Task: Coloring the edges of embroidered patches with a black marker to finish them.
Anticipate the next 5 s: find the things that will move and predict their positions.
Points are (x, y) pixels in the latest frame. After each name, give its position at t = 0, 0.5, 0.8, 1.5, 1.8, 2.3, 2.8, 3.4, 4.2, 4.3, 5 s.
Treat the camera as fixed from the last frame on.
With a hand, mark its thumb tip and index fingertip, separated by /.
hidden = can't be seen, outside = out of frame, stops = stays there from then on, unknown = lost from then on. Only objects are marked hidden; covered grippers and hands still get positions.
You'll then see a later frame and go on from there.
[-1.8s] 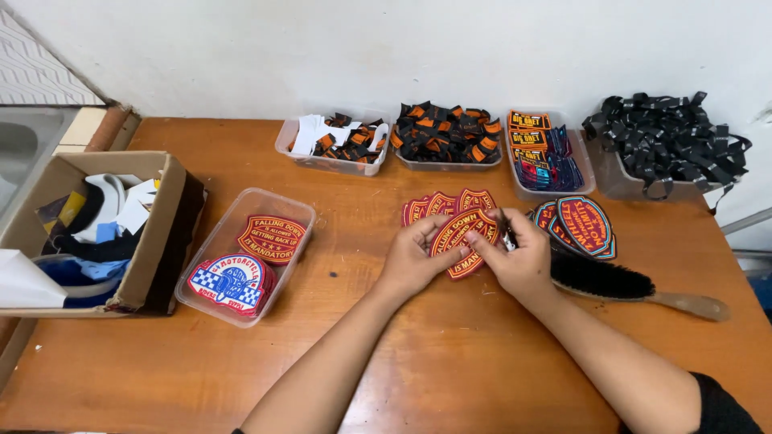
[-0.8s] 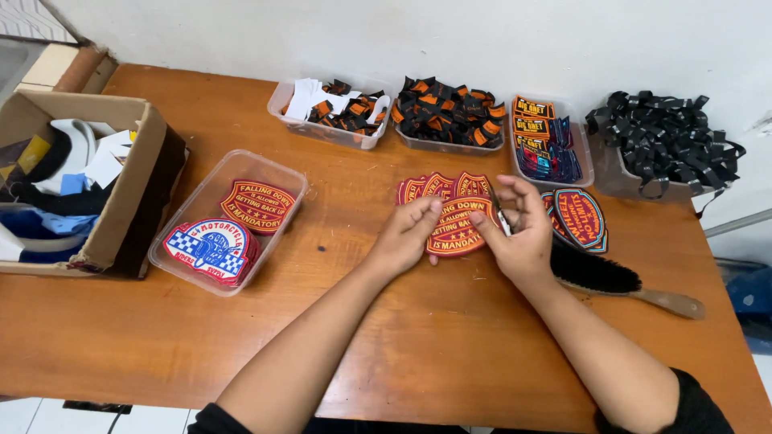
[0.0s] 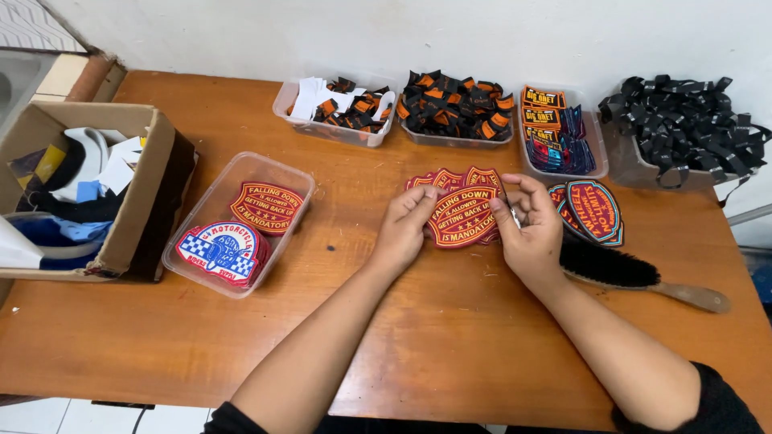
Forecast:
red shield-shaped embroidered patch: (463, 217) (468, 191) (471, 194) (471, 195) (471, 196) (470, 209) (465, 207) (465, 209) (466, 209) (468, 216) (480, 223)
small black thread snips: (513, 212) (487, 220) (485, 219) (475, 213) (476, 212) (496, 203) hidden hidden (505, 208) (511, 210) (527, 203)
left hand: (434, 191)/(447, 193) (444, 194)/(454, 179) (442, 199)/(454, 180) (443, 198)/(457, 177) (441, 199)/(455, 179) (460, 217)/(458, 184) (437, 192)/(455, 183) (432, 193)/(449, 178) (437, 191)/(454, 176) (436, 193)/(454, 180) (480, 232)/(479, 193)
right hand: (492, 199)/(504, 175) (474, 216)/(476, 195) (474, 213)/(471, 199) (475, 212)/(470, 205) (474, 212)/(469, 206) (500, 201)/(494, 180) (470, 221)/(461, 212) (469, 225)/(461, 220) (500, 198)/(490, 190) (492, 201)/(503, 177) (504, 196)/(515, 174)

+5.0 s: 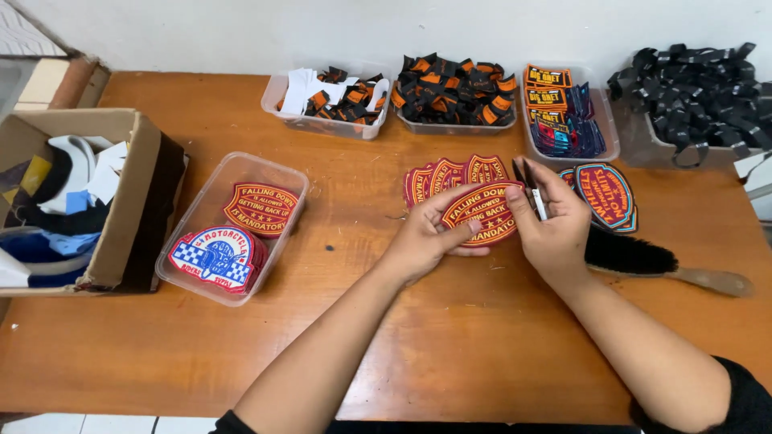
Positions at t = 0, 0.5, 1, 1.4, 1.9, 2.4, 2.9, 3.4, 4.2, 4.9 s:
red shield-shaped embroidered patch: (482, 215) (489, 208) (476, 211) (495, 214) (509, 229) (482, 203) (407, 152) (419, 164) (436, 176) (482, 254)
small black thread snips: (532, 192) (698, 295) (588, 250) (639, 228) (719, 330) (677, 342) (502, 315) outside outside (725, 337)
wooden brush with black bristles: (651, 262) (647, 265) (532, 241) (600, 198) (660, 287) (635, 297) (462, 312) outside outside (684, 292)
left hand: (483, 224)/(480, 183) (450, 192)/(488, 188) (480, 229)/(488, 201) (479, 232)/(495, 193) (492, 257)/(507, 217) (462, 199)/(492, 197) (369, 146)/(410, 139) (385, 155)/(426, 142) (413, 174)/(437, 149) (473, 218)/(528, 211)
right hand: (507, 185)/(518, 161) (645, 294)/(697, 305) (555, 250)/(576, 262) (607, 211)/(625, 243) (675, 309)/(696, 335) (638, 328)/(662, 334) (484, 313)/(495, 312) outside outside (673, 298)/(715, 340)

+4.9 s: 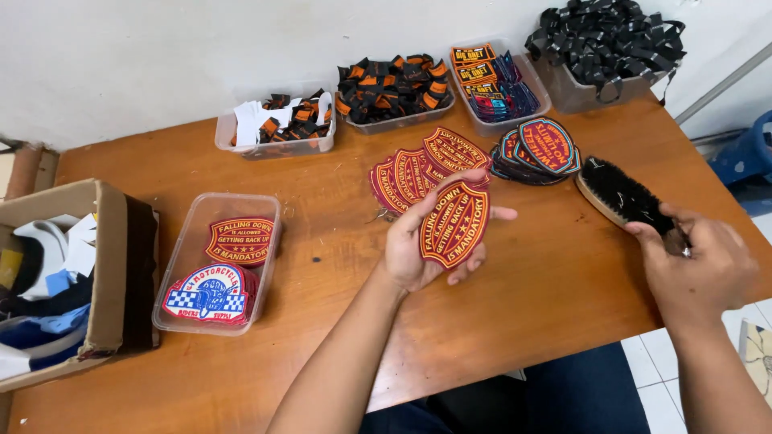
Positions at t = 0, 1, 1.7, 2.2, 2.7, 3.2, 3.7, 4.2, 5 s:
red shield-shaped embroidered patch: (454, 223) (448, 203) (439, 196) (446, 199) (445, 207) (445, 211) stops
small black thread snips: (680, 239) (503, 186) (509, 162) (463, 205) (460, 207) stops
left hand: (436, 193)/(482, 175) (451, 215)/(452, 208) (425, 200)/(440, 220) (444, 208)/(452, 189) (449, 217)/(459, 202) (449, 218)/(459, 205) (449, 218)/(462, 212) (449, 218)/(459, 223) (448, 218)/(457, 224)
right hand: (630, 219)/(673, 244) (463, 197)/(494, 203) (514, 165)/(509, 163) (463, 215)/(462, 190) (466, 217)/(461, 198) stops

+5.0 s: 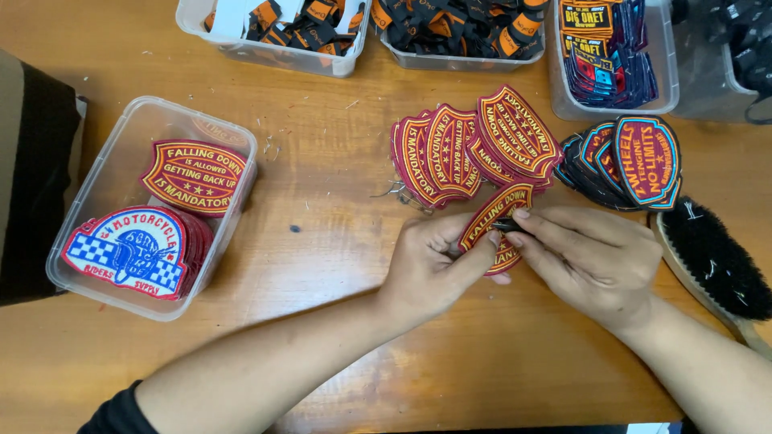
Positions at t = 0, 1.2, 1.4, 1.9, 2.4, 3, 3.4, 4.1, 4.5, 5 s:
red shield-shaped embroidered patch: (499, 229) (502, 229) (505, 206) (512, 204) (510, 205) (513, 204) (511, 206) (522, 196) (518, 194) (515, 193)
small black thread snips: (511, 225) (557, 229) (539, 233) (540, 227) (537, 228) (539, 225) (535, 227) (544, 225) (519, 218) (520, 216)
left hand: (498, 235)/(507, 247) (499, 240)/(506, 247) (488, 226)/(510, 217) (500, 241)/(520, 249) (498, 242)/(521, 248) (501, 234)/(520, 247) (493, 217)/(518, 249) (508, 217)/(546, 240) (495, 220)/(537, 222) (489, 214)/(533, 216)
right hand: (514, 235)/(520, 216) (527, 233)/(541, 202) (518, 233)/(541, 208) (520, 228)/(537, 203) (516, 229)/(536, 206) (518, 225)/(528, 202) (516, 223)/(522, 206) (523, 221)/(537, 200) (527, 223)/(529, 215) (524, 218)/(528, 205)

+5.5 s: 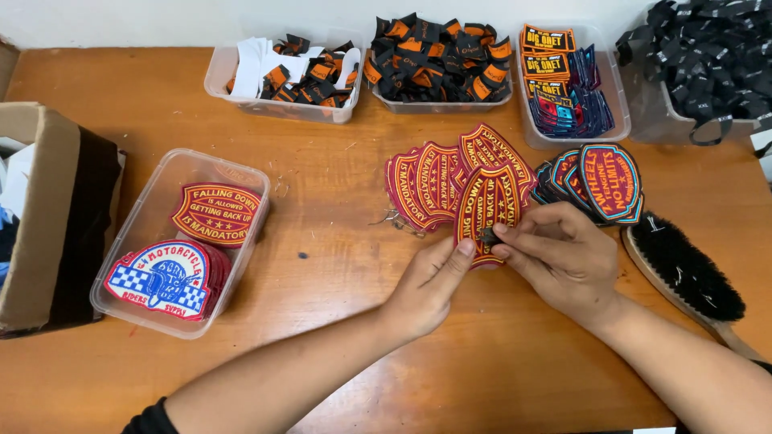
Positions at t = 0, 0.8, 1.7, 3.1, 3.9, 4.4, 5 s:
red shield-shaped embroidered patch: (489, 216) (485, 216) (489, 226) (499, 231) (504, 233) (504, 233) (484, 241)
small black thread snips: (493, 237) (489, 241) (489, 241) (567, 218) (559, 209) (552, 212) (540, 227)
left hand: (475, 238)/(508, 249) (466, 228)/(501, 239) (474, 235)/(489, 263) (484, 244)/(501, 276) (489, 253)/(503, 285) (497, 266)/(499, 268) (443, 225)/(463, 240)
right hand: (500, 243)/(501, 234) (497, 245)/(497, 239) (499, 242)/(496, 241) (546, 208)/(555, 181) (540, 208)/(555, 160) (513, 215)/(539, 165) (514, 234)/(516, 188)

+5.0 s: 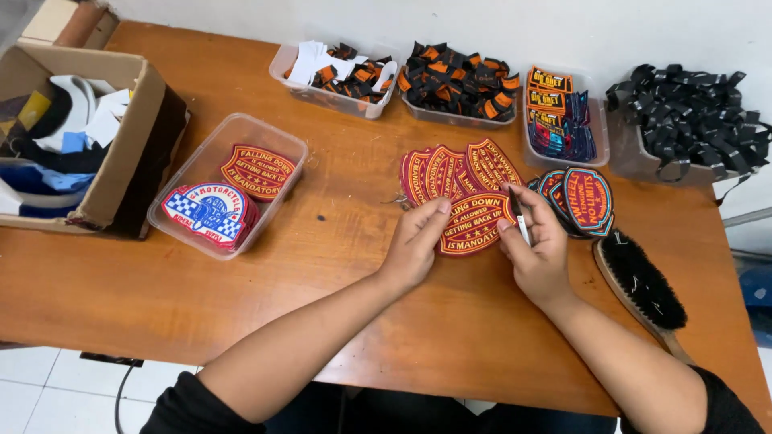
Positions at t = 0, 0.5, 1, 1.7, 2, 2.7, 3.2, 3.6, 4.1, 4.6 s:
small black thread snips: (520, 218) (515, 218) (515, 219) (518, 218) (518, 215) (485, 230) (484, 231) (482, 229) (491, 229) (482, 226)
left hand: (442, 207)/(456, 222) (449, 203)/(466, 213) (439, 214)/(458, 214) (462, 233)/(474, 208) (466, 221)/(476, 208) (474, 241)/(481, 220) (476, 241)/(482, 222) (471, 240)/(479, 228) (469, 238)/(477, 229) (468, 241)/(473, 235)
right hand: (498, 222)/(505, 184) (498, 221)/(503, 185) (498, 225)/(503, 191) (502, 221)/(506, 190) (496, 220)/(507, 187) (481, 228)/(480, 215) stops

